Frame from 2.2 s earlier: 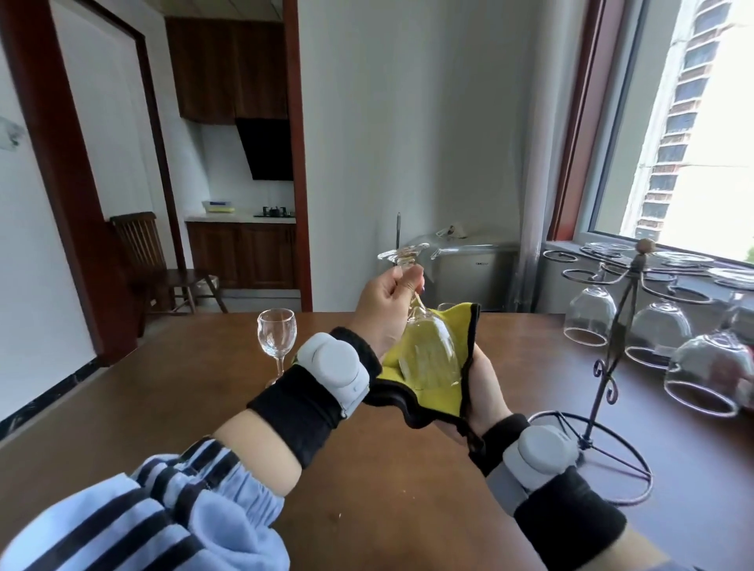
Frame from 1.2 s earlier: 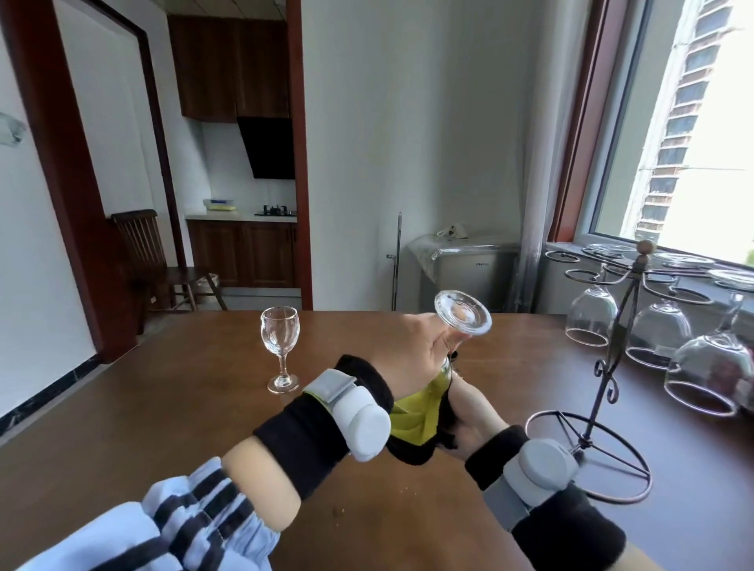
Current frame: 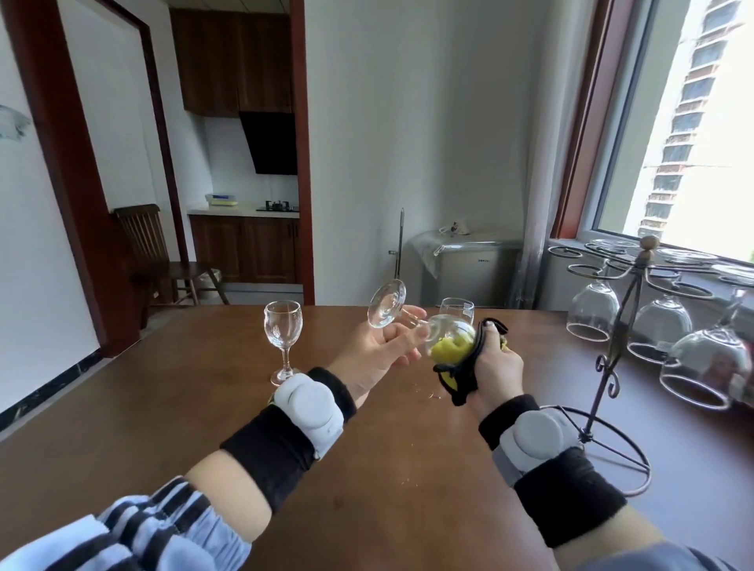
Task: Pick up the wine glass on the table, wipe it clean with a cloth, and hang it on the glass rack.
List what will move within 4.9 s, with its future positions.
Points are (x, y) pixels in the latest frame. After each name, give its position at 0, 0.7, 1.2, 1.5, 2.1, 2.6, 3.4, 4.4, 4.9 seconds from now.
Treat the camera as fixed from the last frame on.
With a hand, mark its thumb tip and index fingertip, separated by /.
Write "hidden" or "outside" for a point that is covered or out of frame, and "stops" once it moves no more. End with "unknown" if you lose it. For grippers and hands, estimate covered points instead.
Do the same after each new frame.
large clear wine glass: (429, 330) (436, 336) (411, 341) (406, 340) (399, 320) (381, 334) (378, 328) (372, 328) (407, 357)
yellow cloth with black trim: (463, 356) (471, 322) (443, 354) (438, 353) (434, 345) (410, 360) (406, 348) (440, 342) (437, 346)
left hand: (430, 329)/(422, 311) (427, 348)/(409, 368) (395, 344)/(385, 342) (391, 337)/(383, 340) (417, 349)/(396, 307) (397, 301)/(362, 339) (379, 280)/(380, 306) (350, 288)/(380, 334) (382, 303)/(421, 330)
right hand: (484, 321)/(465, 334) (477, 285)/(476, 329) (422, 357)/(418, 347) (413, 380)/(407, 344) (428, 301)/(413, 322) (374, 356)/(381, 370) (391, 319)/(381, 341) (463, 346)/(439, 328) (487, 314)/(414, 312)

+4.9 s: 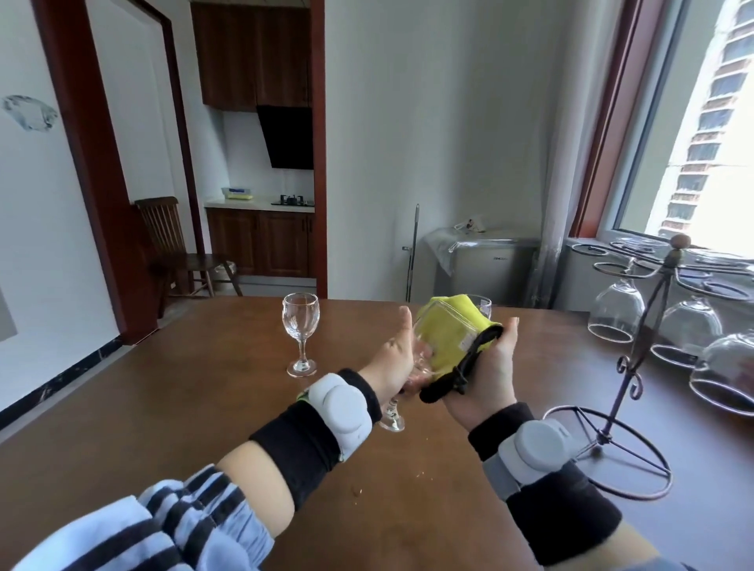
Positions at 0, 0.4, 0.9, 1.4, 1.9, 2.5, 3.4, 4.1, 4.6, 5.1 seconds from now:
large clear wine glass: (426, 351) (433, 339) (458, 342) (448, 324) (460, 326) (479, 323) (437, 350) (368, 334) (388, 330) (396, 318)
yellow cloth with black trim: (456, 341) (461, 341) (474, 346) (471, 336) (488, 335) (474, 343) (438, 386) (430, 387) (414, 412) (428, 405)
left hand: (403, 296)/(440, 325) (438, 325)/(417, 333) (445, 354)/(426, 354) (438, 342)/(440, 374) (447, 349)/(444, 382) (448, 354)/(452, 387) (447, 317)/(464, 330) (379, 296)/(382, 322) (395, 287)/(408, 315) (405, 284)/(409, 305)
right hand: (508, 311)/(433, 307) (510, 311)/(442, 305) (468, 309)/(457, 310) (507, 333)/(485, 314) (487, 322)/(455, 311) (478, 323)/(428, 323) (445, 376)/(400, 394) (422, 396)/(406, 384) (392, 410)/(394, 420) (417, 361)/(401, 367)

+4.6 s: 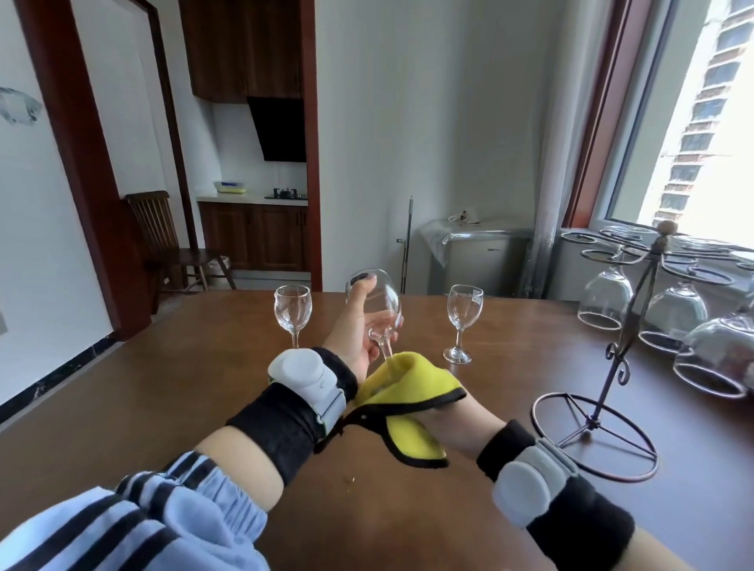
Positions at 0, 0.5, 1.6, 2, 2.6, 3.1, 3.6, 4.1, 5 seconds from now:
large clear wine glass: (378, 320) (385, 307) (410, 319) (441, 325) (475, 340) (464, 348) (468, 356) (535, 350) (733, 354)
yellow cloth with black trim: (404, 400) (417, 393) (417, 408) (419, 423) (423, 425) (524, 315) (504, 280) (582, 299) outside
left hand: (384, 277)/(398, 305) (393, 273)/(398, 295) (444, 309)/(418, 292) (474, 337)/(444, 306) (508, 368)/(485, 308) (448, 321)/(471, 308) (497, 380)/(463, 350) (551, 372)/(523, 350) outside/(726, 358)
right hand: (383, 399)/(384, 408) (407, 350)/(391, 355) (404, 358)/(393, 382) (401, 387)/(393, 402) (413, 359)/(416, 379) (498, 292)/(502, 298) (491, 275)/(513, 290) (605, 245)/(559, 280) outside

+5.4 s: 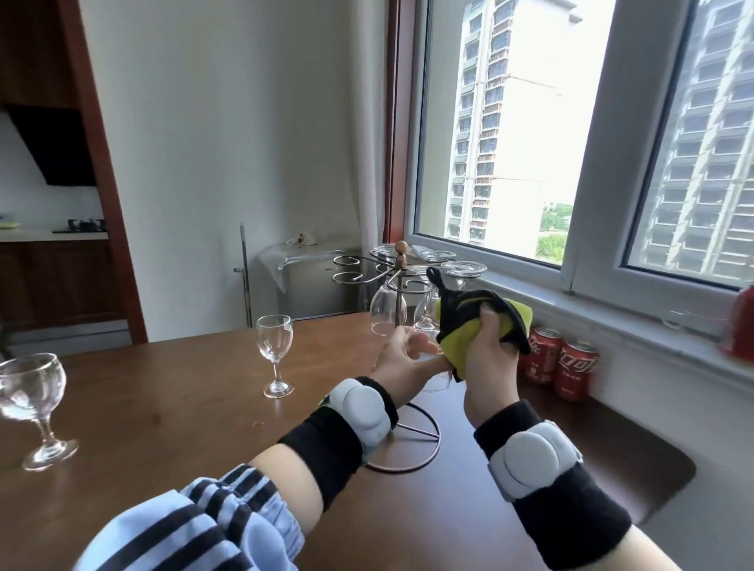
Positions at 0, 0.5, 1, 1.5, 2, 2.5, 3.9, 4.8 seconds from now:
large clear wine glass: (430, 336) (398, 332) (412, 342) (416, 337) (429, 334) stops
yellow cloth with black trim: (478, 326) (457, 335) (470, 346) (471, 348) (473, 334) (421, 329) (485, 304) (283, 437)
left hand: (460, 359)/(433, 341) (435, 362)/(412, 341) (450, 372)/(417, 346) (451, 369)/(417, 339) (426, 352)/(373, 319) (351, 280)/(367, 284) (426, 308)/(401, 286) (294, 382)/(287, 362)
right hand: (484, 307)/(478, 330) (464, 315)/(452, 334) (477, 320)/(464, 340) (477, 327)/(474, 349) (479, 308)/(473, 318) (413, 307)/(417, 296) (485, 276)/(465, 283) (295, 393)/(278, 398)

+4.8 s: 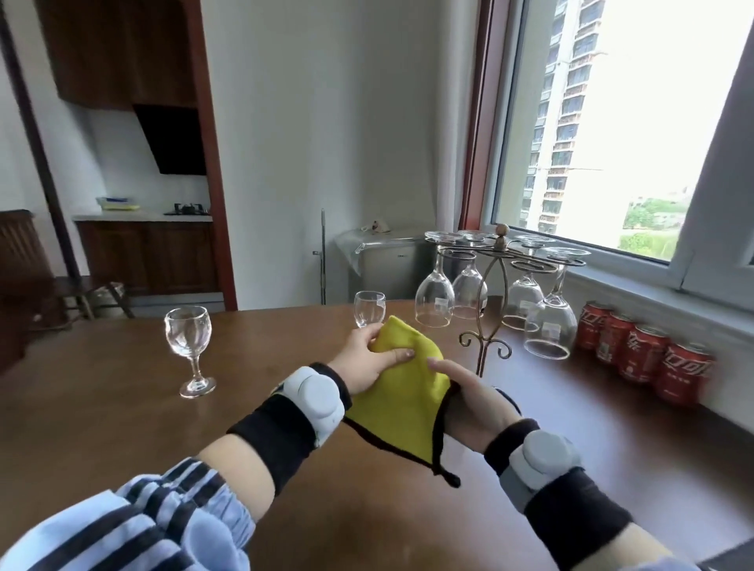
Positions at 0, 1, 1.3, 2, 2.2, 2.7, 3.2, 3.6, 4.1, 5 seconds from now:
slender clear wine glass: (369, 320) (369, 320) (366, 323) (321, 364) (319, 362) (312, 366) (322, 344) (331, 348) stops
yellow cloth with black trim: (403, 394) (409, 378) (405, 377) (353, 336) (333, 342) (329, 358) (332, 352) (332, 349) (341, 345) (337, 346)
left hand: (412, 348)/(402, 330) (393, 322)/(365, 308) (382, 313)/(361, 303) (334, 323)/(322, 322) (346, 344)/(310, 330) (323, 375)/(310, 318) (307, 362)/(318, 302) (325, 369)/(320, 376) (310, 367)/(304, 385) (317, 358)/(308, 371)
right hand: (421, 355)/(398, 360) (422, 353)/(415, 357) (419, 351)/(412, 355) (371, 298)/(336, 287) (348, 301)/(312, 314) (344, 322)/(318, 323) (329, 305)/(321, 319) (336, 303)/(314, 322) (337, 299)/(350, 307) (340, 294)/(343, 309)

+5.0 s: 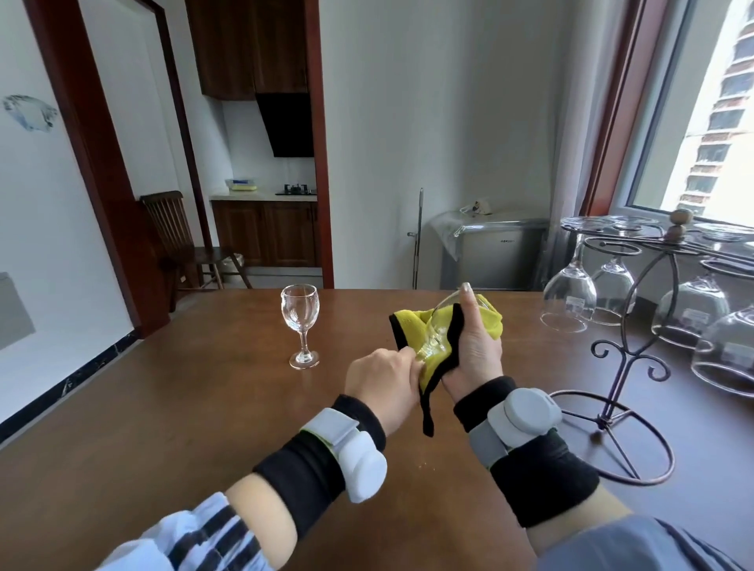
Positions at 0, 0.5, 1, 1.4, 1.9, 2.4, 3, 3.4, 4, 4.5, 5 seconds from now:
slender clear wine glass: (441, 339) (445, 336) (440, 336) (408, 347) (361, 332) (327, 313) (350, 315) (375, 315) (383, 323) (367, 339) (381, 339)
yellow cloth with black trim: (443, 339) (440, 336) (434, 350) (399, 385) (374, 382) (358, 397) (391, 380) (407, 386) (407, 393) (386, 381) (372, 414)
left hand: (421, 350)/(411, 362) (450, 360)/(434, 383) (441, 362)/(412, 332) (417, 336)/(420, 324) (384, 311)/(381, 315) (343, 289)/(346, 313) (355, 278)/(383, 317) (394, 290)/(389, 297) (411, 318)/(394, 309) (388, 316)/(395, 322) (399, 320)/(405, 337)
right hand: (452, 284)/(450, 299) (493, 290)/(439, 306) (432, 312)/(406, 326) (390, 355)/(379, 368) (367, 365)/(370, 384) (351, 384)/(337, 363) (395, 339)/(383, 362) (433, 336)/(392, 341) (414, 345)/(404, 347) (416, 305)/(364, 343) (369, 347)/(351, 378)

